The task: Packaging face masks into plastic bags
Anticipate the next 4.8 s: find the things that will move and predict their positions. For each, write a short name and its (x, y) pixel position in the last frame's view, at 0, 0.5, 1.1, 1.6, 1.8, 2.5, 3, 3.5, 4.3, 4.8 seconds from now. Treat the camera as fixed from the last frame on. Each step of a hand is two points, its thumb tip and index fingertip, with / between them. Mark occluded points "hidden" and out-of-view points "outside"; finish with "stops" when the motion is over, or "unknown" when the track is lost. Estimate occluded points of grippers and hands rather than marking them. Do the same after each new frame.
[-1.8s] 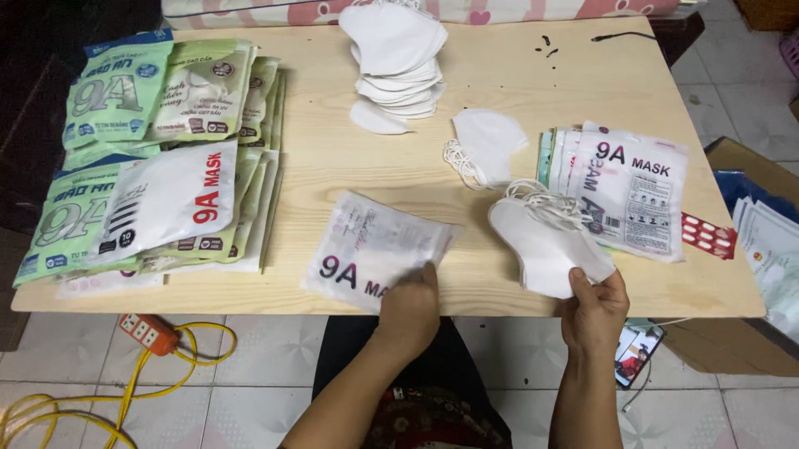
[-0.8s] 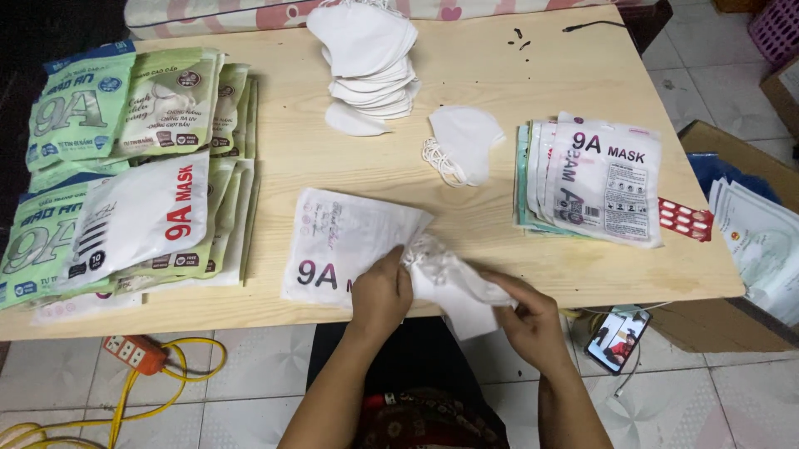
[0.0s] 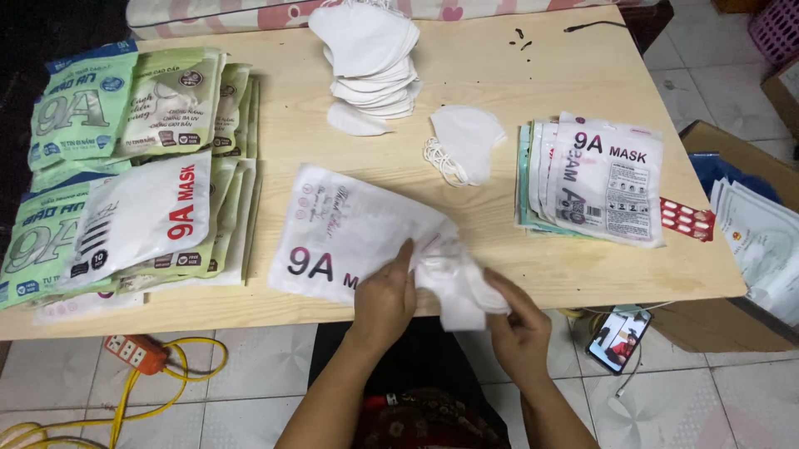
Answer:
white 9A MASK plastic bag: (357, 234) (356, 233) (386, 229) (411, 243) (407, 255) (413, 286) (433, 302) (414, 298) (394, 278) (396, 279)
left hand: (410, 272)/(408, 241) (403, 270)/(403, 238) (418, 278)/(429, 248) (439, 297)/(457, 263) (446, 307)/(464, 276) (473, 339)/(493, 311) (356, 306)/(338, 243) (375, 306)/(373, 291) (402, 333)/(417, 301) (409, 337)/(421, 303)
right hand: (492, 303)/(490, 280) (474, 313)/(478, 286) (468, 287)/(476, 265) (455, 285)/(457, 270) (449, 279)/(445, 283) (482, 279)/(466, 279) (492, 272)/(479, 268) (484, 248)/(472, 239) (356, 277)/(353, 248) (429, 277)/(420, 251)

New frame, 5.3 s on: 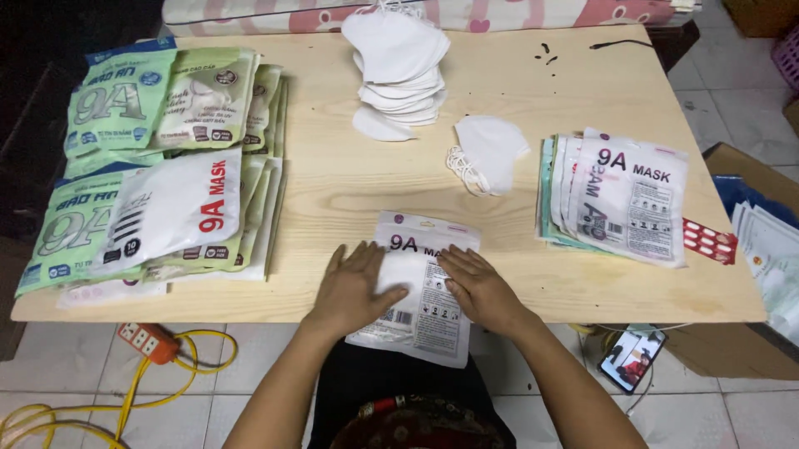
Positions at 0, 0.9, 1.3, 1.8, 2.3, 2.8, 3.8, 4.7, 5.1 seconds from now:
white 9A MASK plastic bag: (415, 287) (195, 231) (98, 216) (88, 220) stops
small pile of white face masks: (489, 152) (489, 152) (489, 152) (489, 152) (487, 147) (483, 146) (456, 191) (464, 171) (467, 163)
left hand: (408, 291)/(384, 251) (106, 346)/(81, 290) (60, 286)/(54, 236) (69, 308)/(41, 234) (408, 194)/(408, 174) (399, 179)/(403, 168) (396, 179)/(403, 172) (387, 181)/(395, 177) (383, 175)/(395, 172)
right hand: (449, 283)/(436, 260) (490, 265)/(481, 263) (485, 268)/(474, 266) (479, 268)/(470, 269) (480, 165)/(487, 152) (470, 189)/(469, 166) (478, 166)/(480, 155) (481, 161)/(490, 154) (449, 175)/(454, 170)

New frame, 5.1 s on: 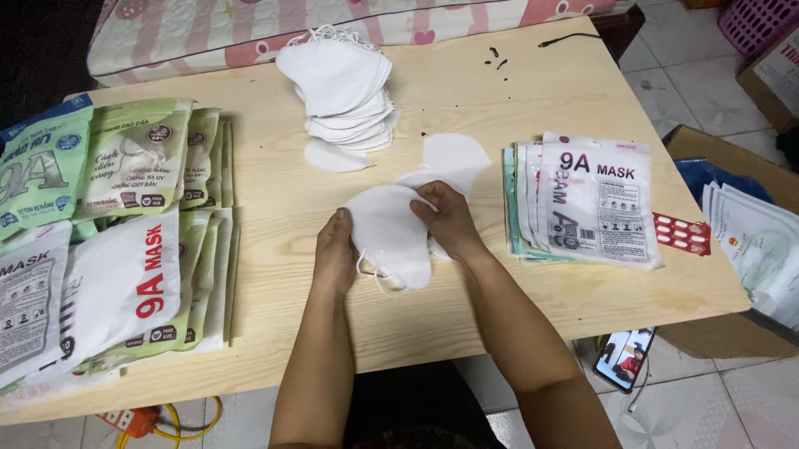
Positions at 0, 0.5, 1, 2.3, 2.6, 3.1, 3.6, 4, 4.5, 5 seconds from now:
small pile of white face masks: (431, 185) (423, 211) (427, 215) (410, 189) (410, 189) (410, 189) (410, 189) (427, 213) (422, 200) (418, 186)
bunch of white face masks: (387, 234) (361, 242) (366, 242) (382, 243) (380, 241) (369, 251) (376, 249) (371, 247) (367, 245) (378, 249)
left hand: (344, 210)/(357, 205) (327, 213)/(334, 204) (336, 211)/(340, 207) (342, 212)/(352, 208) (344, 212)/(356, 209) (342, 214)/(352, 208) (350, 220)/(354, 210) (343, 219)/(345, 208) (339, 216)/(342, 206) (349, 220)/(352, 208)
right hand: (414, 200)/(419, 194) (429, 198)/(446, 164) (443, 192)/(447, 178) (414, 206)/(413, 200) (413, 206)/(412, 200) (433, 189)/(434, 185) (417, 199)/(415, 190) (442, 201)/(455, 173) (433, 186)/(439, 182) (402, 211)/(404, 205)

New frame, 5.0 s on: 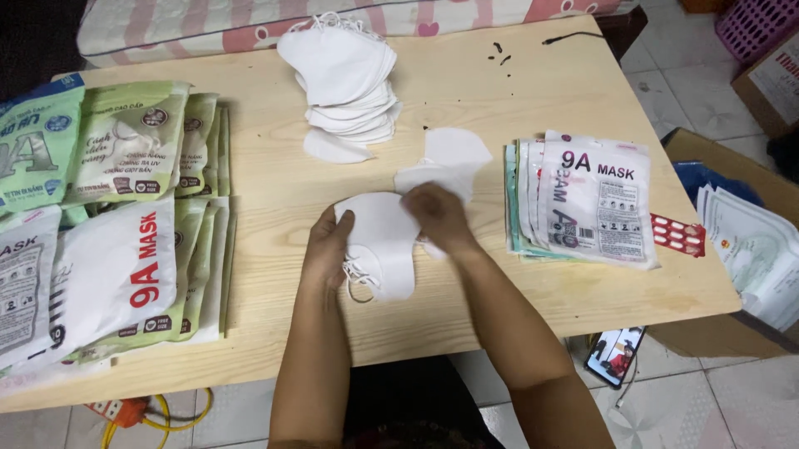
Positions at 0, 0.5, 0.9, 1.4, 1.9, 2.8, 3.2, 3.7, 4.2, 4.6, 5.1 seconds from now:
small pile of white face masks: (422, 180) (422, 210) (424, 215) (414, 223) (419, 245) (416, 222) (409, 226) (430, 237) (430, 237) (427, 213) (427, 209)
bunch of white face masks: (380, 242) (356, 233) (361, 235) (357, 235) (369, 240) (361, 230) (347, 230) (366, 236) (376, 242) (366, 235) (369, 237)
left hand: (351, 211)/(353, 199) (328, 210)/(328, 196) (328, 209)/(328, 197) (328, 208)/(326, 194) (337, 211)/(337, 199) (326, 207)/(325, 194) (318, 205)/(319, 191) (334, 208)/(334, 195) (349, 203)/(351, 189) (342, 211)/(331, 190) (342, 214)/(342, 198)
right hand: (405, 204)/(407, 198) (439, 200)/(447, 182) (453, 182)/(456, 176) (431, 216)/(433, 187) (474, 171)/(472, 161) (418, 189)/(425, 178) (415, 213)/(424, 197) (444, 179)/(455, 163) (384, 222)/(393, 196) (441, 186)/(450, 168) (450, 191)/(457, 182)

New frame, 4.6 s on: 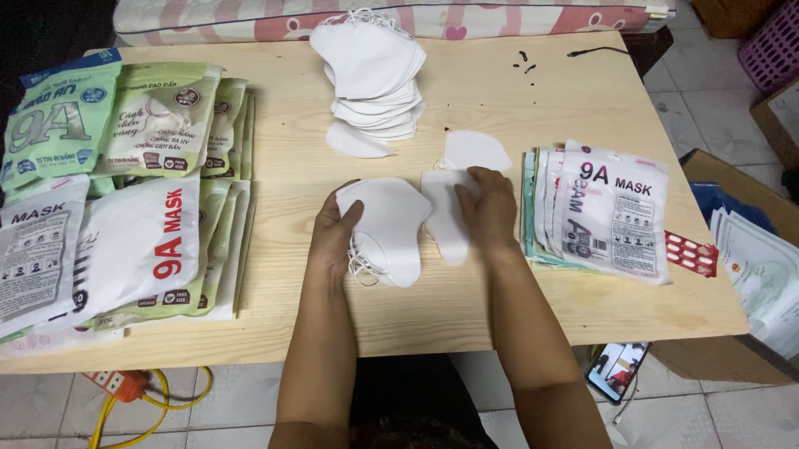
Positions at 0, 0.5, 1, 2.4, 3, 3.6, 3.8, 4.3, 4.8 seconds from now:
bunch of white face masks: (383, 228) (386, 231) (383, 231) (393, 238) (387, 237) (394, 222) (386, 212) stops
thick stack of white face masks: (367, 57) (367, 57) (367, 57) (367, 57) (367, 57) (367, 57) (367, 57) (366, 57) (387, 36)
single white face mask: (476, 151) (476, 151) (476, 151) (476, 151) (460, 191) hidden hidden hidden hidden
left hand: (362, 203)/(353, 182) (362, 206)/(364, 191) (361, 202)/(364, 192) (369, 202)/(373, 202) (364, 200)/(368, 211) (364, 208)/(362, 204) (358, 196)/(353, 191) stops
right hand: (461, 187)/(471, 170) (468, 193)/(476, 185) (483, 176)/(486, 161) (448, 186)/(454, 175) (433, 219)/(431, 217) (421, 215)/(418, 200) (410, 148)/(421, 133) (372, 70)/(426, 68) (414, 52)/(435, 34)

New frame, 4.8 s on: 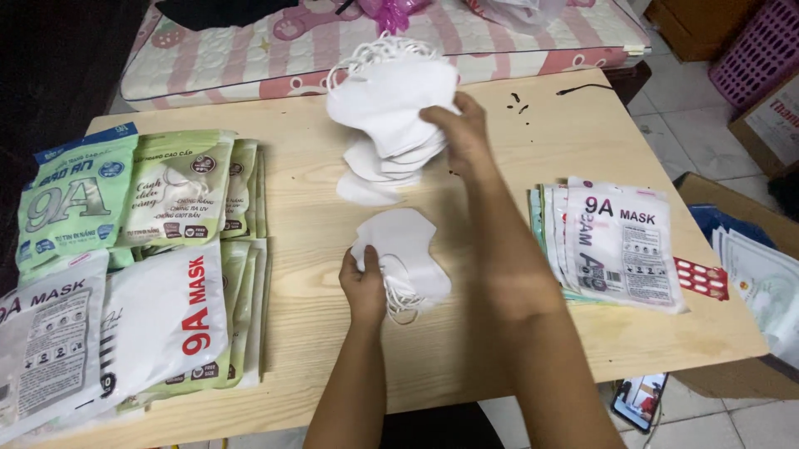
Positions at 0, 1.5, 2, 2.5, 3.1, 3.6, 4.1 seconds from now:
bunch of white face masks: (399, 258) (399, 290) (417, 306) (416, 304) (415, 305) (418, 305) (422, 347)
thick stack of white face masks: (392, 97) (496, 212) (487, 225) stops
left hand: (370, 245)/(370, 240) (372, 271)/(366, 260) (392, 284)/(401, 269) (398, 286)/(401, 275) (395, 279)/(399, 271) (401, 277)/(399, 272) (382, 298)/(384, 280)
right hand: (419, 111)/(436, 92) (488, 262)/(465, 233) (479, 213)/(497, 167) (500, 192)/(508, 174) (521, 203)/(515, 201) (440, 274)/(439, 252) (435, 341)/(431, 310)

